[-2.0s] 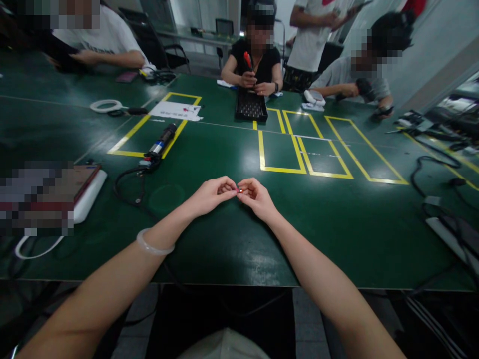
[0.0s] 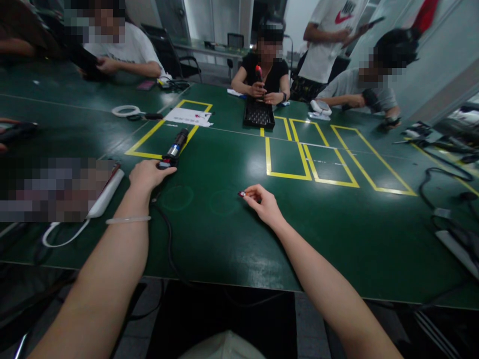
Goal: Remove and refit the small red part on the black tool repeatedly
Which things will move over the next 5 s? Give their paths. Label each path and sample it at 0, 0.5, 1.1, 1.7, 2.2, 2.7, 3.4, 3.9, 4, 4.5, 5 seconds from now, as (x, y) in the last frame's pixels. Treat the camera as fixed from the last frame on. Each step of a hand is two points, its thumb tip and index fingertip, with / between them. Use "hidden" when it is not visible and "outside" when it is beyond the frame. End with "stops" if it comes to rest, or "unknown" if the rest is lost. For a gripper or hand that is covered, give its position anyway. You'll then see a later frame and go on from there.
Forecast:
black corded electric screwdriver: (176, 149) (210, 159) (250, 180) (251, 181) (249, 178) (205, 160) (173, 146) (178, 147) stops
small red part: (242, 194) (244, 194) (243, 197) (241, 195) (232, 189) (188, 172) (185, 167) (183, 162) (183, 162) (236, 206) (242, 196)
left hand: (178, 168)/(162, 168) (208, 182)/(196, 177) (238, 204)/(232, 193) (244, 204)/(235, 191) (236, 196)/(228, 186) (196, 176)/(184, 170) (166, 160)/(157, 159) (164, 152)/(162, 151) (182, 155)/(183, 154) (241, 200)/(247, 188) (241, 200)/(240, 198)
right hand: (244, 197)/(245, 194) (245, 197)/(246, 194) (244, 200)/(246, 197) (245, 199)/(245, 200) (251, 195)/(247, 191) (251, 195)/(248, 193) (250, 196)/(246, 194) (249, 197)/(246, 196) (249, 197)/(245, 196) (238, 208)/(238, 201) (241, 200)/(243, 194)

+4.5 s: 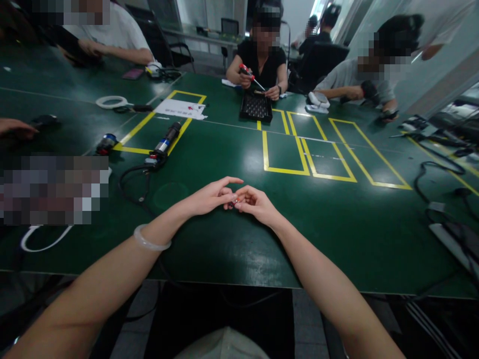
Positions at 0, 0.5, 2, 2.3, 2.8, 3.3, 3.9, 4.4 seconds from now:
black corded electric screwdriver: (164, 144) (164, 144) (164, 144) (165, 144) (191, 152) (239, 174) (244, 179) (247, 177)
small red part: (233, 203) (238, 193) (239, 192) (239, 193) (239, 194) (240, 194) (236, 196) (236, 195)
left hand: (238, 197)/(244, 185) (237, 197)/(237, 195) (164, 160)/(141, 158) (168, 165)/(150, 160) (193, 174)/(180, 165) (230, 198)/(223, 184) (233, 203)/(229, 189) (240, 200)/(231, 188)
right hand: (235, 206)/(235, 198) (238, 197)/(240, 190) (241, 196)/(242, 192) (241, 197)/(241, 193) (241, 197)/(242, 193) (240, 198)/(243, 195) (238, 201)/(239, 200) (243, 198)/(237, 199)

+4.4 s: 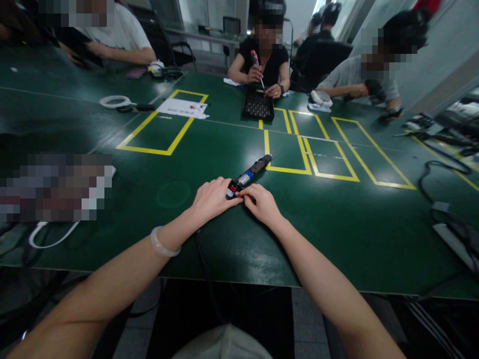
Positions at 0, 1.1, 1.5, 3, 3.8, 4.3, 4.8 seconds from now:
black corded electric screwdriver: (249, 176) (209, 156) (166, 142) stops
small red part: (237, 193) (190, 169) hidden (233, 201) (238, 192) (239, 191) (243, 190)
left hand: (242, 198)/(232, 187) (198, 173)/(187, 167) (163, 160)/(145, 158) (238, 196)/(241, 189) (237, 196)/(238, 192) (192, 160)/(182, 145) (168, 165)/(152, 161)
right hand: (244, 197)/(238, 198) (247, 194)/(242, 195) (247, 195)/(242, 196) (232, 205)/(235, 199) (240, 197)/(241, 191) (242, 195)/(242, 190) (245, 194)/(245, 190)

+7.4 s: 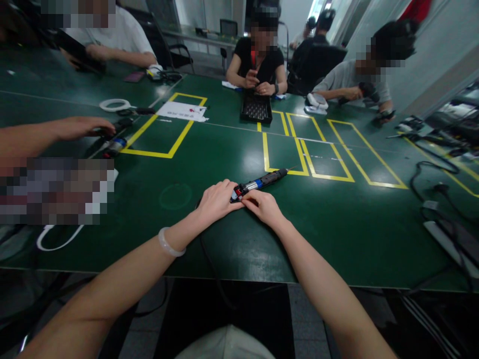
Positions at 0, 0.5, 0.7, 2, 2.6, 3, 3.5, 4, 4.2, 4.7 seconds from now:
black corded electric screwdriver: (257, 183) (245, 175) (217, 160) (168, 150) stops
small red part: (241, 197) (226, 185) (199, 171) hidden hidden (226, 186) (241, 199) (245, 195) stops
left hand: (245, 203)/(237, 190) (229, 191)/(225, 177) (206, 176)/(197, 166) (161, 159)/(153, 159) (159, 154)/(155, 151) (228, 183)/(227, 180) (244, 204)/(244, 196) (243, 199)/(247, 192) (243, 197)/(243, 194) (243, 199)/(245, 195)
right hand: (243, 201)/(242, 204) (248, 194)/(246, 197) (248, 194)/(246, 197) (247, 197)/(244, 199) (246, 197)/(245, 200) (244, 197)/(242, 199) (241, 198)/(241, 194) (246, 195)/(243, 192) (246, 194)/(243, 191) (249, 190)/(247, 193)

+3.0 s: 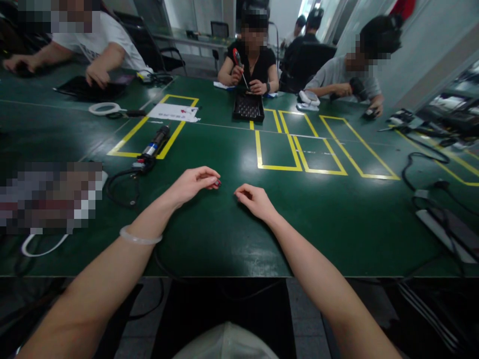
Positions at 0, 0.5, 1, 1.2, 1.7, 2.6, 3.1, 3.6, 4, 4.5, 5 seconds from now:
black corded electric screwdriver: (153, 148) (153, 148) (153, 148) (153, 148) (153, 148) (153, 148) (153, 148) (158, 151) (204, 162) (237, 177) (238, 177)
small red part: (217, 183) (233, 196) (236, 192) (235, 191) (237, 193) (234, 192) stops
left hand: (219, 180)/(219, 178) (236, 200)/(236, 192) (234, 195)/(239, 188) (235, 193)/(235, 191) (234, 195)/(236, 191) (230, 189)/(230, 191) (156, 166)/(133, 165) (167, 172)/(153, 171) (206, 183)/(197, 175) (228, 198)/(224, 186) (227, 198)/(224, 185)

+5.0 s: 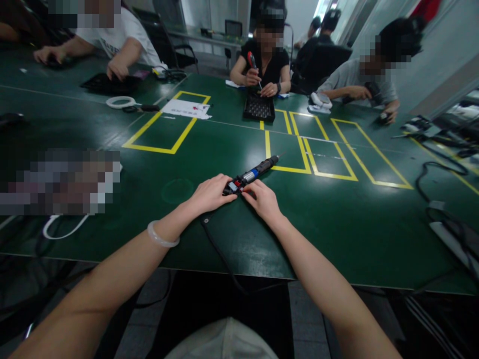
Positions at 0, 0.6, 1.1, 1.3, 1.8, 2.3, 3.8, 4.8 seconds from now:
black corded electric screwdriver: (251, 176) (253, 172) (234, 167) (208, 155) (168, 139) (168, 140) (168, 140) (195, 150)
small red part: (242, 189) (236, 183) (214, 175) (191, 165) hidden hidden (239, 192) (240, 190)
left hand: (235, 196)/(233, 183) (238, 190)/(232, 177) (216, 182)/(210, 170) (195, 172)/(186, 162) (165, 159)/(144, 152) (159, 152)/(153, 151) (222, 176)/(222, 170) (196, 171)/(185, 164)

